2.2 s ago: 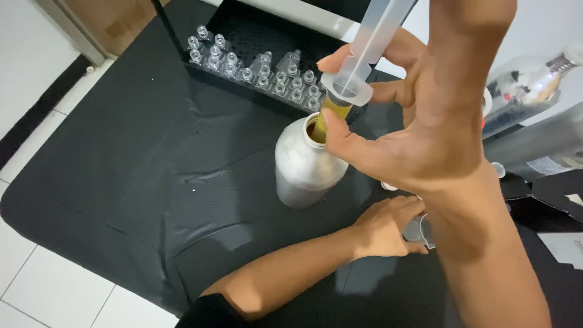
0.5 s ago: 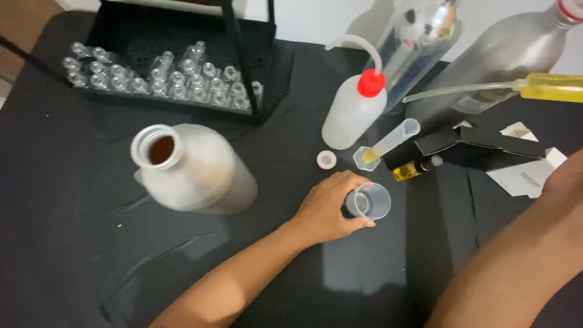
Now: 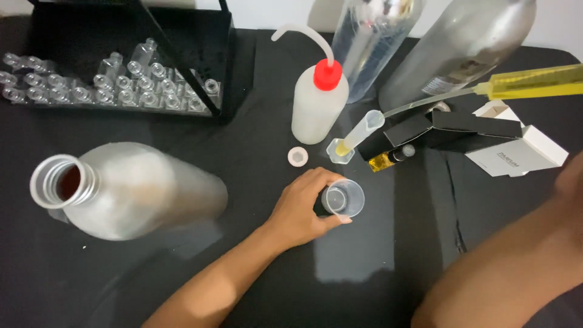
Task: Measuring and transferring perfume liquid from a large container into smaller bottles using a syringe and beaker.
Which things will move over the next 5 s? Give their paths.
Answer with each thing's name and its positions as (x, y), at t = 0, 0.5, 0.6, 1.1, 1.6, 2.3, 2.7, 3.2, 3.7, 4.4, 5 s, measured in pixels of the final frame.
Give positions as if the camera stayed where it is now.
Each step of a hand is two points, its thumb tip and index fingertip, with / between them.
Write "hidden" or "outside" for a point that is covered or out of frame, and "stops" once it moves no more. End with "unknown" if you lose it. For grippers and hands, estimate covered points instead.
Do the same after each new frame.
large clear plastic syringe with tube: hidden (522, 92) (514, 93) (498, 93) (496, 91) (492, 92) (489, 92) stops

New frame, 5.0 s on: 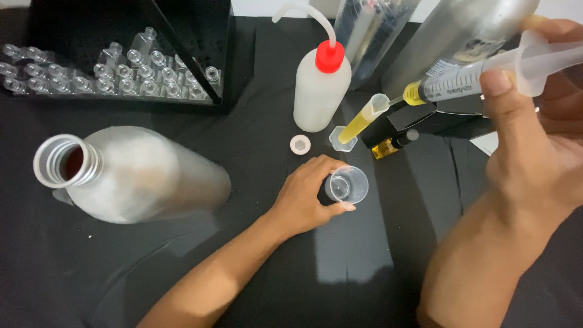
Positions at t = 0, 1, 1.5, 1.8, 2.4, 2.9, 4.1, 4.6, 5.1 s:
large clear plastic syringe with tube: (492, 73) (494, 79) (503, 76) (508, 74) (514, 77) (497, 69) hidden hidden (196, 20)
right hand: (494, 68)/(553, 31) (506, 77)/(549, 53) unknown

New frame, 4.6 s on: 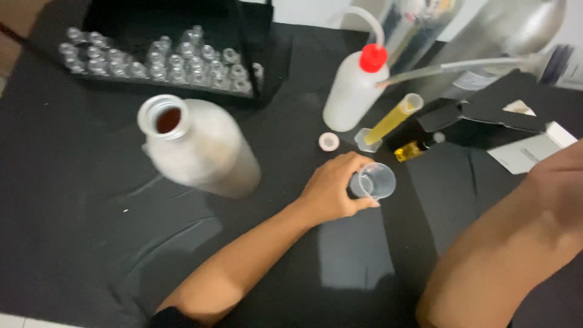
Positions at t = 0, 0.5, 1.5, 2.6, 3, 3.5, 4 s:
large clear plastic syringe with tube: hidden (302, 5) (161, 109) stops
small clear plastic beaker: (373, 182) (373, 183) (374, 187) (375, 176) (426, 153) (411, 148) (393, 139)
plastic graduated cylinder with hexagonal base: (391, 121) (391, 121) (391, 121) (517, 114) (543, 114) (474, 125) (454, 124)
left hand: (375, 206)/(373, 167) (375, 204)/(375, 171) (378, 209)/(378, 174) (391, 188)/(376, 153) (438, 196)/(441, 133) (403, 182)/(432, 124) (389, 177)/(414, 112)

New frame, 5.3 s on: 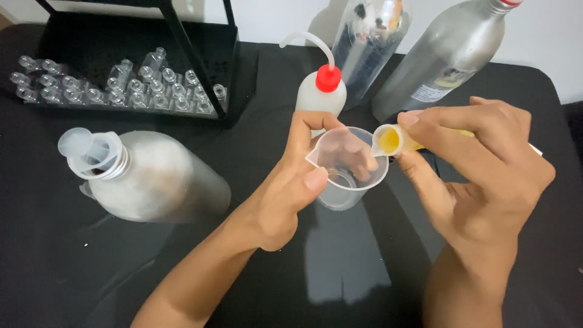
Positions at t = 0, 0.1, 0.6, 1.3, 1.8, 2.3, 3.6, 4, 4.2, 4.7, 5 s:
plastic graduated cylinder with hexagonal base: (417, 139) (415, 139) (414, 138) (419, 133) (421, 133) (423, 133) (428, 129) (428, 128) (430, 127) stops
left hand: (325, 173)/(344, 147) (315, 159)/(342, 144) (313, 157)/(347, 144) (315, 155)/(344, 141) (317, 154)/(346, 141) (324, 157)/(351, 142) (331, 160)/(353, 145) (332, 158)/(352, 145) (331, 156)/(355, 143) (335, 161)/(355, 145) (335, 160)/(355, 146)
right hand: (398, 133)/(408, 131) (396, 134)/(407, 130) (393, 131)/(403, 132) (393, 130)/(400, 130) (390, 133)/(398, 133) (389, 135)/(394, 134) (393, 134)/(390, 138) stops

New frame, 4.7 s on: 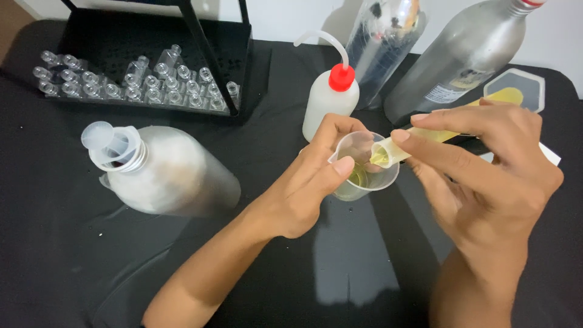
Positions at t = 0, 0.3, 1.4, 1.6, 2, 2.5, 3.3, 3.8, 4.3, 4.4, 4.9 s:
small clear plastic beaker: (363, 164) (363, 164) (362, 162) (362, 163) (362, 163) (363, 165) (363, 166) (369, 171) (349, 212) (344, 216) (340, 212)
plastic graduated cylinder with hexagonal base: (446, 128) (448, 126) (449, 119) (450, 119) (451, 118) (456, 115) (469, 107) (487, 111) (445, 157) (426, 153) (360, 147)
left hand: (348, 160)/(368, 144) (348, 159)/(367, 146) (349, 154)/(369, 144) (349, 155)/(368, 145) (350, 156)/(369, 143) (352, 157)/(370, 146) (353, 157)/(372, 147) (364, 167)/(377, 154) (370, 238)/(360, 199) (366, 242)/(355, 205) (355, 235)/(349, 199)
right hand: (411, 129)/(402, 140) (410, 133)/(404, 139) (412, 125)/(402, 140) (415, 125)/(403, 140) (415, 125)/(403, 143) (417, 119)/(402, 142) (433, 120)/(394, 154) (430, 122)/(411, 155) (433, 155)/(510, 105) (405, 156)/(473, 105) (355, 146)/(368, 128)

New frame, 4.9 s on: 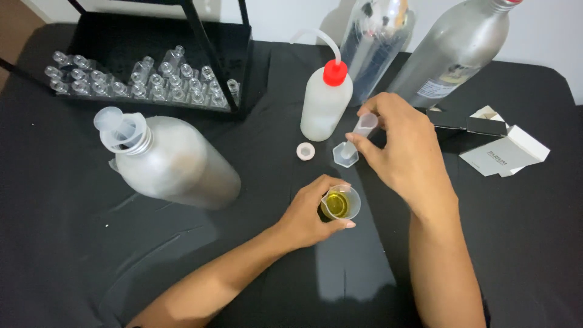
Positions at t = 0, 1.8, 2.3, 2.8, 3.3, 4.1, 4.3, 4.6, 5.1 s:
plastic graduated cylinder with hexagonal base: (356, 138) (365, 147) stops
left hand: (352, 225)/(347, 190) outside outside outside/(385, 286) (95, 166)/(46, 161) (125, 165)/(116, 145) (106, 162)/(84, 141) (215, 257)/(211, 239) (321, 222)/(317, 188)

